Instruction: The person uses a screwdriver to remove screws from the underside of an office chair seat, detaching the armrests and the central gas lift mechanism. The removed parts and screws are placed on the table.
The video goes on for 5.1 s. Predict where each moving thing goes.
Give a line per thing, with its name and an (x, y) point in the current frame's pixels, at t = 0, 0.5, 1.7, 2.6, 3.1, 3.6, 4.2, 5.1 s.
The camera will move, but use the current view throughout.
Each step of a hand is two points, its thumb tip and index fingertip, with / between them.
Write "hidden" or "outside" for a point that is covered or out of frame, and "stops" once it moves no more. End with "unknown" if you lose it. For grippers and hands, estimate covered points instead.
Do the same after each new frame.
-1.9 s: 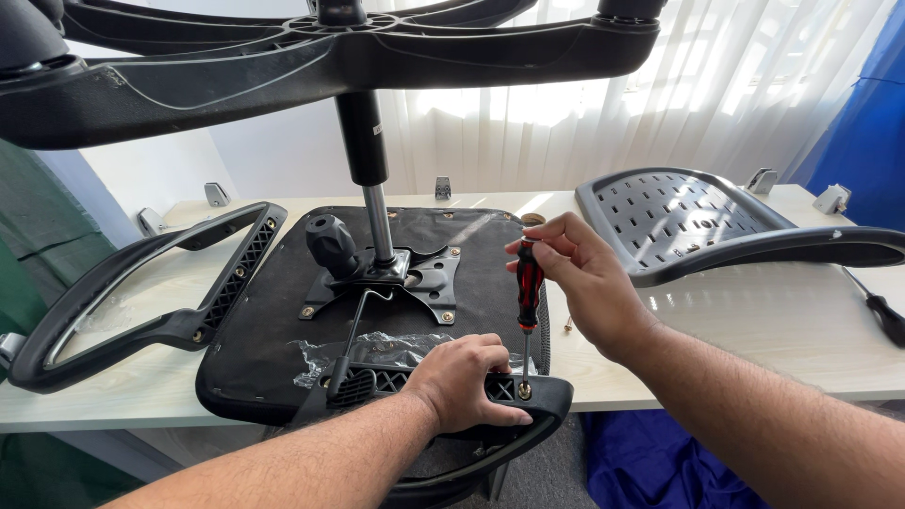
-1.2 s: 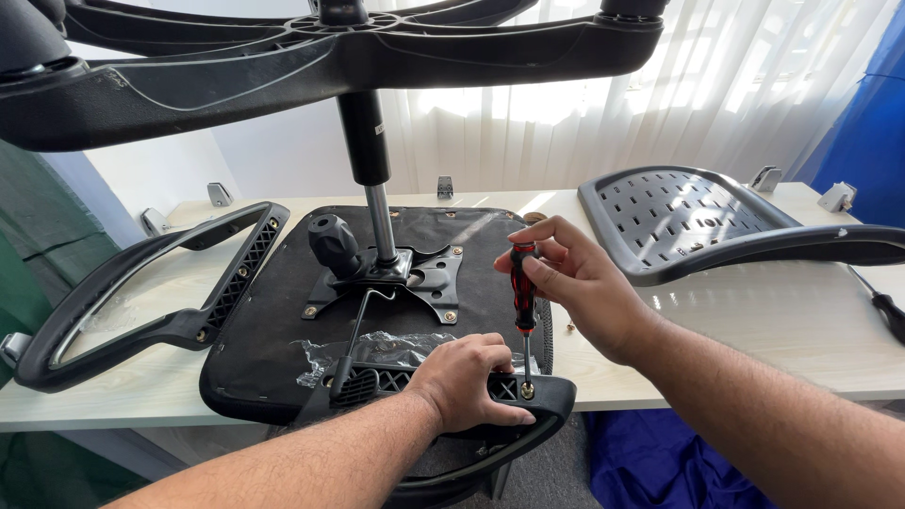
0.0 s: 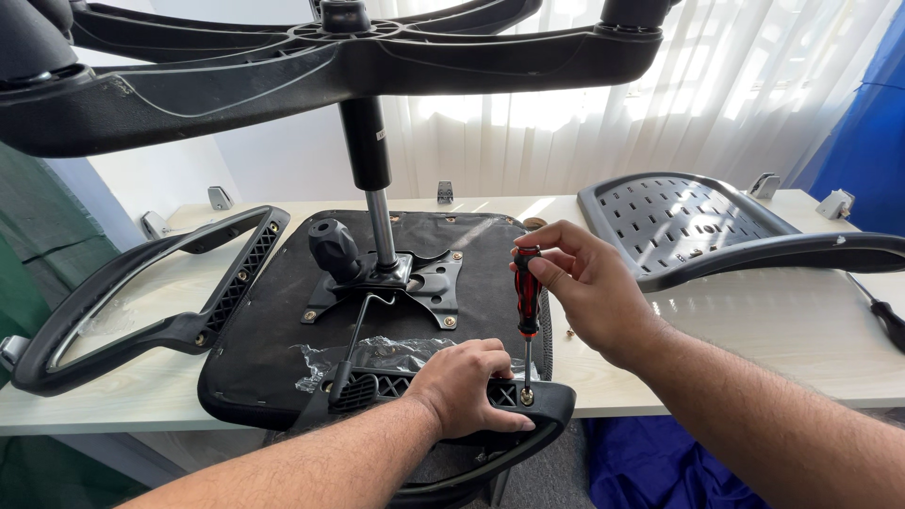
red and black screwdriver: (527, 314) (531, 315) (532, 318) (541, 317) (524, 321) (528, 321) (534, 319) (534, 337)
right hand: (535, 266)/(525, 250) (519, 269)/(532, 254) (537, 257)/(524, 255) (532, 271)/(544, 258) (524, 279)/(517, 259) (525, 283)/(515, 262) (540, 271)/(539, 253) (514, 304)/(536, 281)

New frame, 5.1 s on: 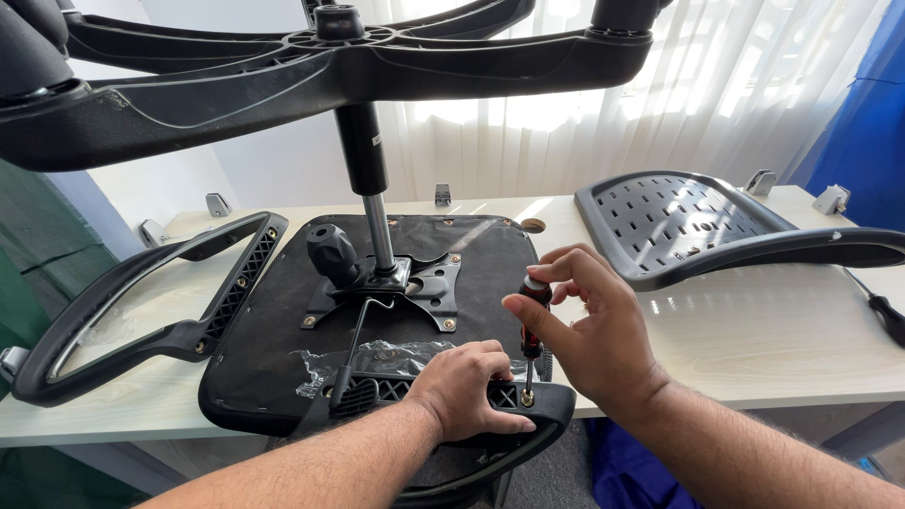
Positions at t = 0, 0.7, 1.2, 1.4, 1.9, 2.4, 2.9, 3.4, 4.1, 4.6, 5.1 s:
red and black screwdriver: (532, 336) (538, 324) (530, 319) (532, 322) (536, 315) (529, 325) (519, 330) (530, 318) stops
right hand: (512, 304)/(533, 280) (532, 287)/(546, 265) (540, 276)/(530, 257) (525, 281)/(536, 261) (547, 253)/(528, 247) (514, 289)/(528, 263) (505, 291)/(499, 264) (538, 266)/(520, 248) (551, 275)/(537, 245) (528, 272)/(536, 255) (520, 272)/(530, 259)

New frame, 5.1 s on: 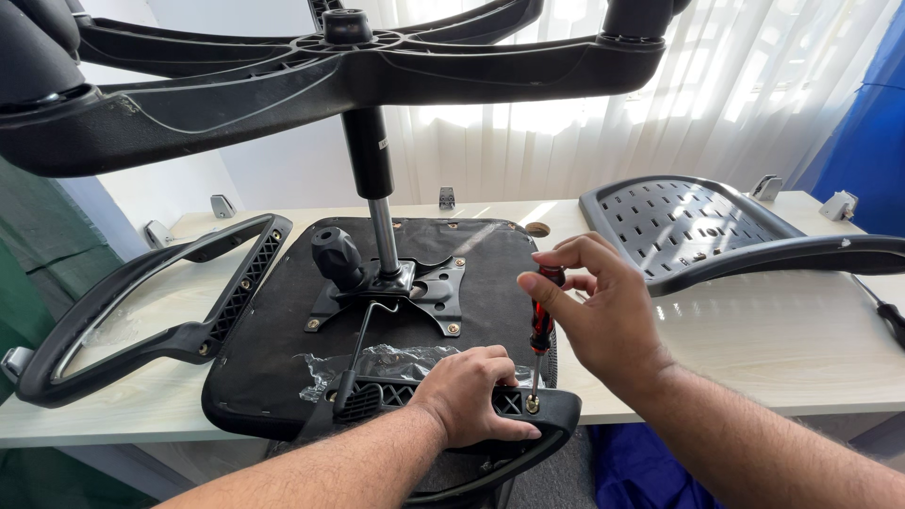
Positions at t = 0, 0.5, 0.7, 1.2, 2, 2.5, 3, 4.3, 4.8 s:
red and black screwdriver: (542, 328) (545, 324) (554, 323) (543, 328) (528, 343) (536, 329) (544, 329) stops
right hand: (526, 279)/(536, 266) (548, 265)/(549, 259) (548, 277)/(566, 262) (548, 293)/(540, 264) (502, 306)/(516, 281) (547, 281)/(529, 261) (546, 294)/(543, 264) (533, 291)/(551, 265) (535, 300)/(553, 267)

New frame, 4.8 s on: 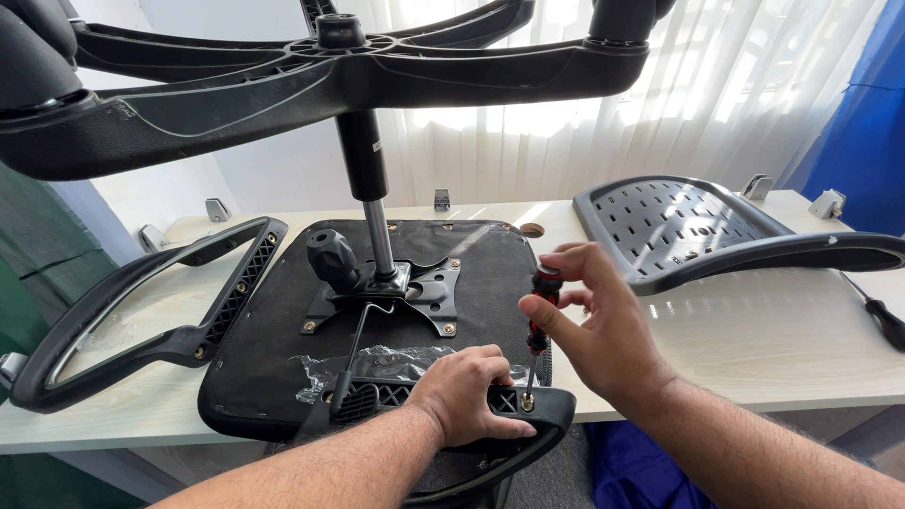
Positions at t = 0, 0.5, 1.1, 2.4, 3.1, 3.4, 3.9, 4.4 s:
red and black screwdriver: (539, 334) (527, 334) (535, 330) (544, 327) (550, 328) (555, 326) (552, 284) (491, 344)
right hand: (530, 299)/(548, 266) (524, 299)/(514, 276) (535, 291)/(531, 266) (559, 287)/(548, 261) (560, 285)/(556, 260) (568, 279)/(561, 253) (612, 260)/(616, 269) (530, 325)/(542, 331)

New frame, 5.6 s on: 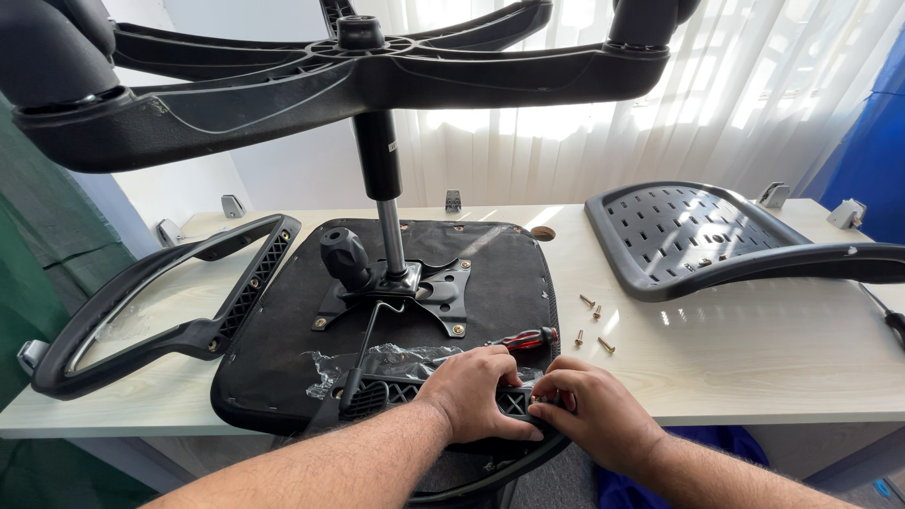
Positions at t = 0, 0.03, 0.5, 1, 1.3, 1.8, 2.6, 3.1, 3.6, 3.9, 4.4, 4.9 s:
brass screw: (536, 399) (536, 398) (529, 376) (557, 366) (556, 377) (588, 361) (629, 337) (633, 349) (642, 362) stops
black plastic loop armrest: (414, 396) (414, 396) (415, 395) (417, 396) (416, 397) (418, 392) (421, 394) (420, 396) (419, 397) (427, 400) (448, 396) (446, 402)
left hand: (541, 444)/(506, 394) (541, 444)/(506, 394) (542, 443)/(507, 394) (542, 444)/(517, 386) (542, 443)/(526, 378) (544, 442)/(512, 393) (543, 436)/(512, 392) (544, 439)/(513, 395) (547, 447)/(514, 397) (545, 458)/(518, 392) (487, 474)/(477, 401) (382, 460)/(352, 432)
right hand: (533, 411)/(536, 398) (534, 410)/(537, 398) (533, 376)/(535, 370) (572, 352)/(534, 351) (623, 341)/(530, 355) (659, 321)/(554, 337) (624, 327)/(625, 330) (622, 342)/(630, 336) (552, 427)/(544, 379) (552, 447)/(534, 388) (550, 436)/(533, 383) (541, 440)/(534, 388)

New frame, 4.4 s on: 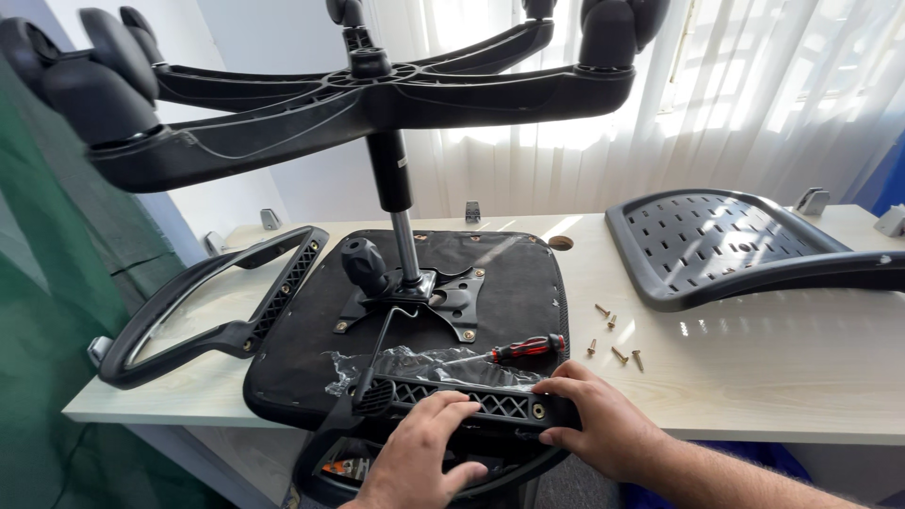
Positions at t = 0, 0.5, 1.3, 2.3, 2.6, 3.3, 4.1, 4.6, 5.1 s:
black plastic loop armrest: (447, 399) (445, 405) (442, 413) (374, 473) (331, 451) (260, 406) (218, 347) (224, 313) (235, 302)
left hand: (480, 476)/(475, 405) (386, 459)/(359, 430) (365, 441)/(336, 413) (287, 499)/(269, 466) (237, 472)/(227, 446) (169, 398)/(155, 365) (152, 375)/(154, 374) (167, 327)/(164, 316) (176, 309)/(175, 310)
right hand: (543, 442)/(530, 390) (535, 446)/(532, 395) (536, 450)/(531, 398) outside/(471, 459) outside/(428, 440) (328, 481)/(359, 421) (275, 350)/(281, 356) (267, 318)/(276, 332) (285, 297)/(299, 318)

